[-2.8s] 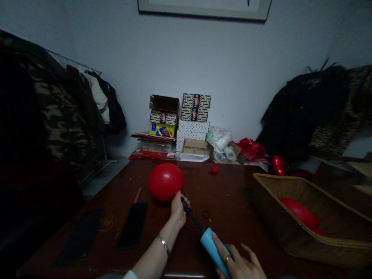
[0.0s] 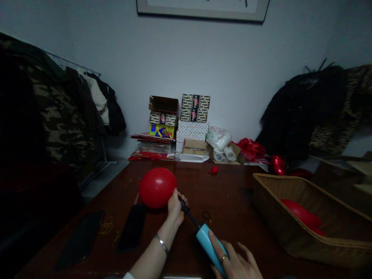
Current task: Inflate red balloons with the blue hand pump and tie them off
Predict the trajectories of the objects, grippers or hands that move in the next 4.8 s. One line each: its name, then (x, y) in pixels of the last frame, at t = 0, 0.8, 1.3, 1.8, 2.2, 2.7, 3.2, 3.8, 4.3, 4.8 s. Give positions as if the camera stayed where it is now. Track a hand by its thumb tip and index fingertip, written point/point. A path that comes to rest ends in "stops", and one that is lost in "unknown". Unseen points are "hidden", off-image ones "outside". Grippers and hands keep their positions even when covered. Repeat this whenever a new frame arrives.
inflated red balloon: (158, 188) (166, 186) (159, 185) (164, 179) (169, 182) (165, 182) (159, 182) (169, 183) (164, 177) (160, 179)
blue hand pump: (208, 242) (202, 231) (213, 244) (212, 243) (202, 228) (205, 234) (212, 245) (199, 227) (205, 235) hidden
left hand: (178, 187)/(180, 195) (185, 191)/(186, 199) (177, 188)/(179, 195) (180, 188)/(181, 195) (185, 191)/(187, 196) (181, 188)/(183, 195) (177, 186)/(178, 192) (184, 189)/(185, 196) (181, 187)/(182, 194) (177, 185)/(179, 192)
right hand: (221, 261)/(210, 233) (212, 245)/(204, 220) (226, 264)/(215, 236) (224, 262)/(214, 234) (212, 242)/(203, 218) (214, 252)/(206, 225) (223, 265)/(214, 237) (207, 240)/(200, 215) (214, 252)/(208, 226) unknown

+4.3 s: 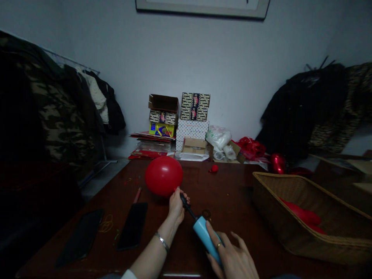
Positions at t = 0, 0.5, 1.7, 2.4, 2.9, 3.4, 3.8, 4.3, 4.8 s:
blue hand pump: (205, 233) hidden (204, 237) (207, 239) (197, 225) (205, 237) (208, 242) (198, 226) (197, 226)
left hand: (181, 185)/(182, 193) (177, 184)/(179, 191) (178, 184)/(181, 192) (179, 185)/(182, 193) (181, 186)/(182, 194) (175, 183)/(177, 191) (174, 181)/(175, 189) (180, 185)/(182, 193) (181, 186)/(182, 193)

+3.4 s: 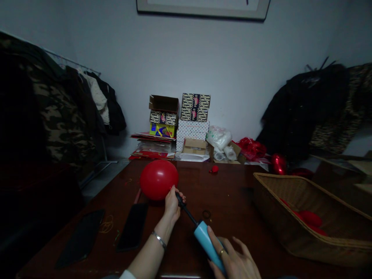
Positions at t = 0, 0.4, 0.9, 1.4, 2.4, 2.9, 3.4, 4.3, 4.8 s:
blue hand pump: (205, 239) (208, 243) (198, 228) (197, 227) (205, 237) (198, 226) (203, 236) (200, 228) (198, 228)
left hand: (176, 184)/(177, 192) (174, 182)/(175, 190) (180, 186)/(182, 194) (181, 186)/(182, 194) (178, 186)/(180, 193) (181, 187)/(182, 195) (176, 185)/(178, 192) (181, 188)/(183, 196) (181, 188)/(183, 195)
right hand: (215, 257)/(209, 229) (218, 265)/(211, 234) (207, 241)/(200, 215) (205, 242)/(199, 216) (215, 254)/(208, 226) (205, 239)/(199, 214) (212, 254)/(207, 226) (209, 243)/(202, 217) (207, 245)/(201, 218)

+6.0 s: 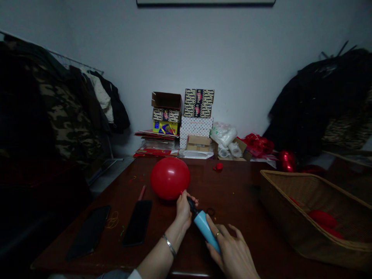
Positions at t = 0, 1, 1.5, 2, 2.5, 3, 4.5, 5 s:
inflated red balloon: (170, 179) (172, 175) (189, 172) (214, 189) (202, 195) (192, 216) (193, 219) (196, 221)
blue hand pump: (205, 228) (238, 210) (247, 219) stops
black hair tie: (211, 212) (211, 212) (211, 212) hidden hidden hidden (201, 196) (206, 184)
left hand: (187, 189)/(188, 196) (188, 190)/(188, 197) (197, 193)/(196, 201) (204, 206)/(198, 218) (194, 190)/(192, 184) (194, 195)/(192, 189) (196, 195)/(200, 193) (199, 198)/(202, 195)
right hand: (212, 242)/(207, 217) (241, 218)/(239, 204) (224, 211)/(227, 190) (199, 204)/(196, 186) (193, 200)/(199, 174) (221, 211)/(217, 204) (203, 198)/(204, 207) (208, 188)/(204, 177)

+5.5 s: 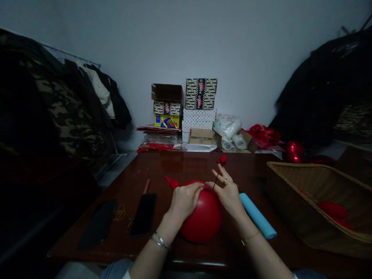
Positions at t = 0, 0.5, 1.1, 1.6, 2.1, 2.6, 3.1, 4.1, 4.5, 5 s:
inflated red balloon: (199, 213) (198, 209) (201, 212) (205, 218) (203, 221) (200, 215) (201, 207) (208, 223) (209, 217) (199, 205)
black hair tie: (215, 182) (210, 187) (203, 192) (207, 193) (198, 185) (192, 184) (199, 188) (211, 191) (210, 196) (207, 177)
left hand: (201, 189)/(205, 186) (203, 186)/(207, 175) (195, 192)/(208, 188) (203, 195)/(210, 193) (197, 184)/(199, 185) (189, 184)/(196, 190) (204, 195)/(205, 179) (203, 193)/(214, 192) (199, 188)/(207, 184) (200, 187)/(205, 181)
right hand: (205, 184)/(209, 171) (196, 190)/(192, 184) (201, 193)/(205, 205) (203, 195)/(204, 203) (200, 195)/(203, 204) (204, 188)/(201, 189) (201, 191)/(195, 188) (211, 189)/(207, 190) (212, 197)/(209, 199) (208, 181)/(206, 171)

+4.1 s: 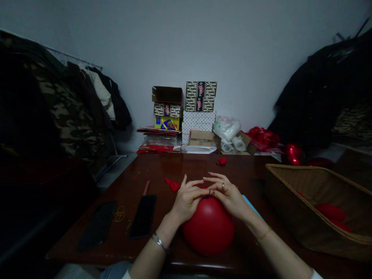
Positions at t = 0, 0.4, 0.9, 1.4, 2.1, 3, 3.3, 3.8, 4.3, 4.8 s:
inflated red balloon: (208, 224) (208, 218) (198, 207) (199, 204) (196, 200) (201, 196) (198, 199) (196, 206) stops
black hair tie: (210, 192) (209, 198) (206, 179) (202, 190) (198, 185) hidden hidden hidden hidden hidden
left hand: (202, 194)/(213, 193) (199, 190)/(207, 186) (199, 189)/(205, 183) (196, 186)/(202, 177) (196, 189)/(200, 185) (193, 188)/(195, 184) (187, 183)/(189, 180) (192, 184)/(192, 177) (195, 189)/(199, 181) (197, 186)/(202, 183)
right hand: (210, 190)/(206, 192) (211, 198)/(209, 200) (207, 182)/(206, 172) (199, 190)/(198, 182) (198, 187)/(198, 189) (198, 188)/(197, 189) (199, 188)/(197, 188) (193, 189)/(195, 179) (201, 184)/(198, 182) (201, 188)/(200, 180)

